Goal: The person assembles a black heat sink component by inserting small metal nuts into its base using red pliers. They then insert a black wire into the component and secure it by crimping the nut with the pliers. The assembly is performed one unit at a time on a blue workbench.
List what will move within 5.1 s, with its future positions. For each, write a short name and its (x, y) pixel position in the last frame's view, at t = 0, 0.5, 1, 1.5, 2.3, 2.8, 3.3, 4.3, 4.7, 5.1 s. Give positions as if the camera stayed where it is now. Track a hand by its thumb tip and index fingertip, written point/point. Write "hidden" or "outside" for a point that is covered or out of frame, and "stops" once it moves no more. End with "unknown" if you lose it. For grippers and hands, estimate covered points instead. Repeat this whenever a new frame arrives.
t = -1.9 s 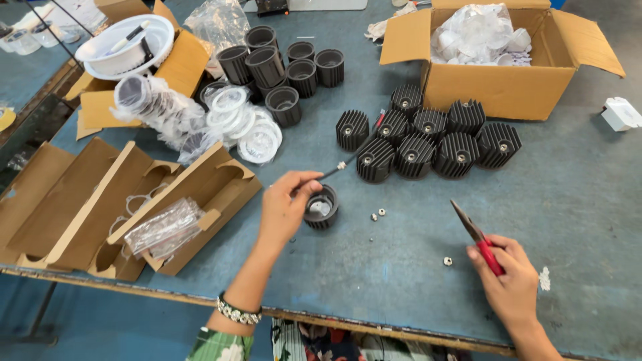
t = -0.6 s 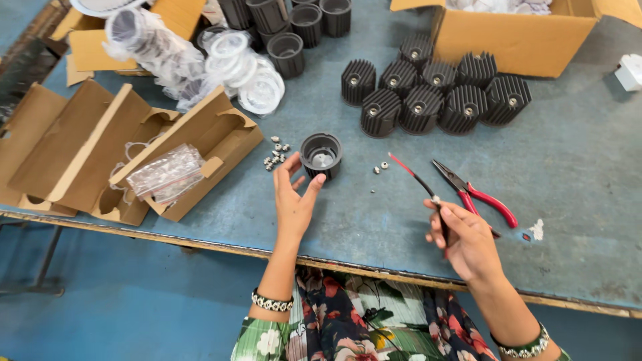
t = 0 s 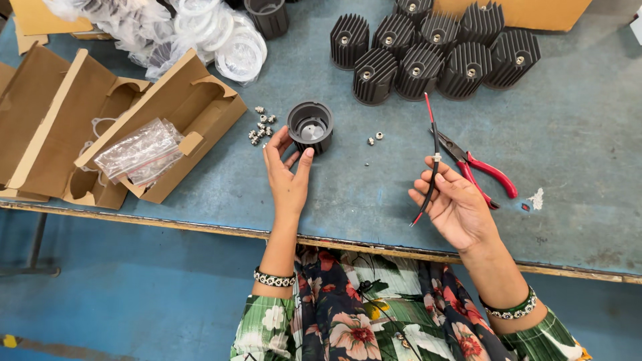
black finned heat sink housing: (310, 127) (308, 127) (306, 127) (312, 149) (320, 170) (321, 170) (321, 172) (335, 177) (338, 182) (344, 199)
black wire with metal fitting: (436, 163) (433, 169) (414, 186) (402, 207) (401, 208) (394, 210) (403, 197) (391, 186) (382, 192) (391, 200)
right hand: (441, 177)/(429, 162) (436, 184)/(425, 167) (427, 202)/(420, 188) (420, 221)/(413, 207) (421, 221)/(415, 207) (415, 220)/(411, 208) (424, 208)/(420, 196) (419, 195)/(416, 187) (400, 202)/(403, 195) (407, 212)/(403, 201)

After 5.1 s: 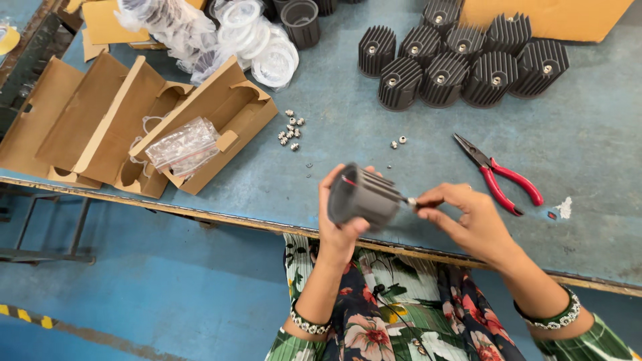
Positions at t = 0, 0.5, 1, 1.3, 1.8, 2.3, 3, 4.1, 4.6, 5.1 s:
black finned heat sink housing: (363, 197) (401, 227) (379, 223) (393, 227) (390, 222) (385, 227) (366, 230) (405, 261) (355, 219) (349, 213)
black wire with metal fitting: (409, 202) (424, 213) (437, 207) (424, 211) (428, 206) (419, 211) (403, 218) (436, 243) (398, 230) (387, 212)
left hand: (369, 223)/(348, 167) (422, 267)/(372, 192) (410, 257)/(358, 183) (419, 257)/(367, 192) (419, 251)/(361, 189) (414, 258)/(360, 190) (354, 238)/(357, 199) (421, 315)/(386, 222) (323, 220)/(354, 195) (317, 216)/(346, 193)
right hand: (424, 214)/(421, 203) (440, 216)/(435, 207) (447, 210)/(440, 208) (435, 220)/(427, 205) (444, 221)/(434, 209) (442, 209)/(438, 196) (409, 221)/(409, 210) (440, 235)/(420, 236) (394, 236)/(397, 224) (381, 215)/(384, 206)

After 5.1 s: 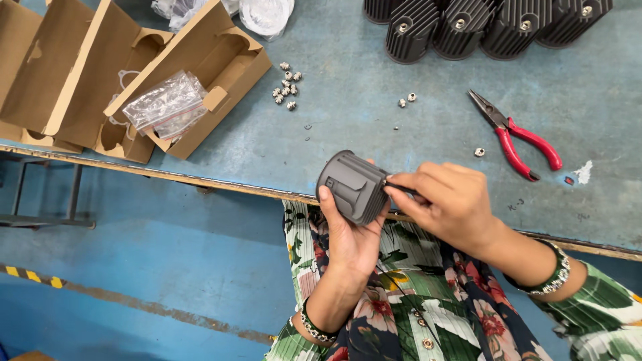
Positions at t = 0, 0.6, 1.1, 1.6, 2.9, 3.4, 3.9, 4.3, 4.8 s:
black finned heat sink housing: (353, 187) (399, 252) (407, 218) (381, 186) (383, 177) (382, 177) stops
black wire with metal fitting: (397, 187) (406, 256) (456, 211) (373, 167) (417, 178) (432, 158) (409, 157) stops
red-handled pliers: (505, 127) (505, 127) (505, 127) (505, 127) (470, 145) (433, 143) (464, 134) (576, 131) (475, 137)
left hand: (318, 190)/(351, 165) (418, 265)/(374, 216) (437, 260)/(370, 186) (363, 204)/(361, 158) (342, 167)/(399, 172) (358, 162)/(348, 197) (409, 204)/(378, 145) (411, 187)/(389, 158) (404, 184)/(384, 153)
right hand: (390, 190)/(394, 180) (438, 207)/(427, 208) (443, 191)/(440, 170) (439, 193)/(409, 196) (445, 203)/(442, 154) (396, 199)/(411, 148) (479, 160)/(462, 159) (547, 158)/(536, 152) (536, 129)/(514, 108)

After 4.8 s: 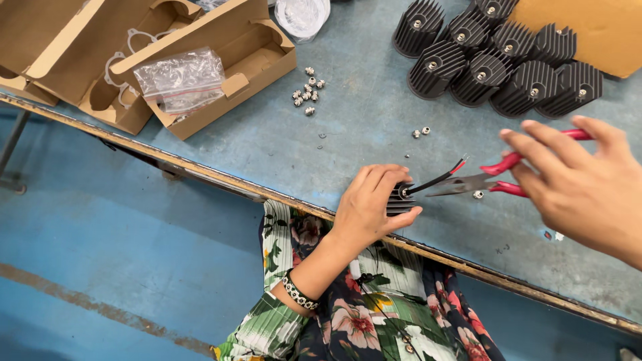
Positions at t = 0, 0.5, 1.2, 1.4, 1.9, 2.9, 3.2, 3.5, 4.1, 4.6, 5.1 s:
black finned heat sink housing: (392, 197) (392, 196) (391, 198) (392, 196) (393, 198) (391, 199) (390, 198) (391, 197) (389, 200) (399, 220) (425, 223)
black wire with metal fitting: (425, 186) (423, 184) (420, 184) (421, 184) (421, 185) (430, 187) (428, 188) (427, 189) (419, 192) (415, 227) (383, 244)
red-handled pliers: (490, 178) (464, 177) (456, 178) (458, 177) (442, 179) (512, 171) (507, 173) stops
left hand: (416, 208)/(406, 175) (415, 208)/(405, 180) (413, 208)/(404, 181) (413, 208)/(404, 181) (414, 211)/(402, 182) (407, 227)/(390, 170) (406, 225)/(388, 170) (404, 225)/(388, 171) (407, 221)/(384, 175) (423, 260)/(381, 193) (404, 252)/(393, 235)
right hand: (539, 183)/(523, 162) (509, 172)/(499, 148) (507, 167)/(523, 162) (508, 173)/(524, 173) (453, 197)/(493, 182) (489, 188)/(499, 164) (419, 200)/(413, 192) (416, 200)/(409, 196) (413, 203)/(403, 191) (432, 239)/(387, 198) (429, 254)/(434, 183)

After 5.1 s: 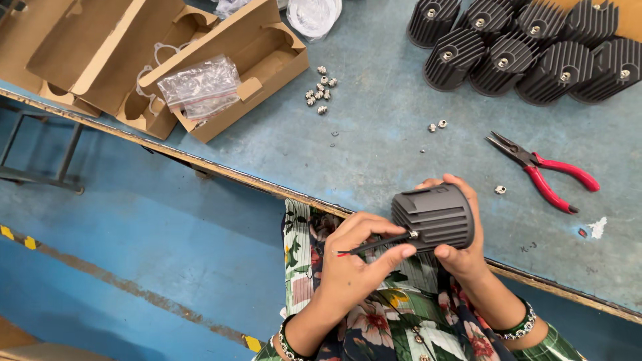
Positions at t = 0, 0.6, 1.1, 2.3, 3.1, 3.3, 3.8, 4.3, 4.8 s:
black finned heat sink housing: (433, 218) (437, 226) (429, 237) (425, 229) (423, 237) (420, 244) (413, 234) (392, 232) (393, 224)
black wire with metal fitting: (386, 241) (382, 239) (400, 251) (367, 234) (353, 233) (351, 238) (356, 237) (405, 224) (451, 217)
left hand: (408, 248)/(397, 231) (406, 247)/(403, 234) (400, 259)/(400, 245) (389, 242)/(387, 232) (382, 243)/(382, 236) (378, 249)/(378, 239) (380, 245)/(379, 237) (402, 280)/(357, 197) (398, 247)/(386, 190)
right hand: (436, 251)/(446, 176) (438, 257)/(450, 184) (441, 250)/(424, 197) (412, 253)/(444, 194) (396, 260)/(454, 220) (391, 263)/(450, 234) (400, 259)/(433, 203) (433, 216)/(386, 204) (434, 230)/(432, 214)

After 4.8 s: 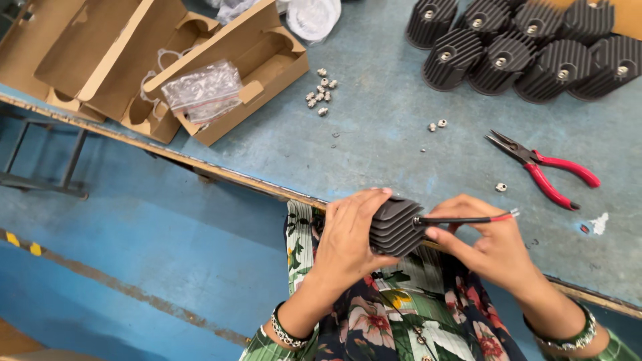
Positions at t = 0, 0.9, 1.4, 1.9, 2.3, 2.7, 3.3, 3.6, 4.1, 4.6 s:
black finned heat sink housing: (394, 227) (379, 189) (375, 174) (330, 171) (336, 166) (354, 165) (361, 165) (361, 167) (361, 167) (351, 165)
black wire with metal fitting: (451, 220) (435, 181) (420, 190) (362, 223) (347, 225) (369, 229) (376, 232) (376, 232) (378, 229) (374, 228)
red-handled pliers: (532, 160) (535, 159) outside (499, 250) (428, 266) (396, 257) (397, 249) (395, 252) (391, 258) (393, 253)
left hand: (399, 250)/(386, 194) (394, 212)/(371, 159) (375, 212)/(371, 137) (294, 177)/(320, 139) (287, 164)/(336, 137) (312, 151)/(352, 140) (321, 151)/(351, 141) (323, 152)/(349, 144) (328, 153)/(340, 148) (315, 151)/(337, 148)
right hand: (436, 232)/(433, 217) (543, 194)/(573, 165) outside/(620, 213) (489, 252)/(471, 242) (435, 311)/(413, 295) (431, 320)/(383, 278) (450, 303)/(409, 291) (446, 302)/(404, 293) (441, 300)/(413, 299) (437, 300)/(398, 289)

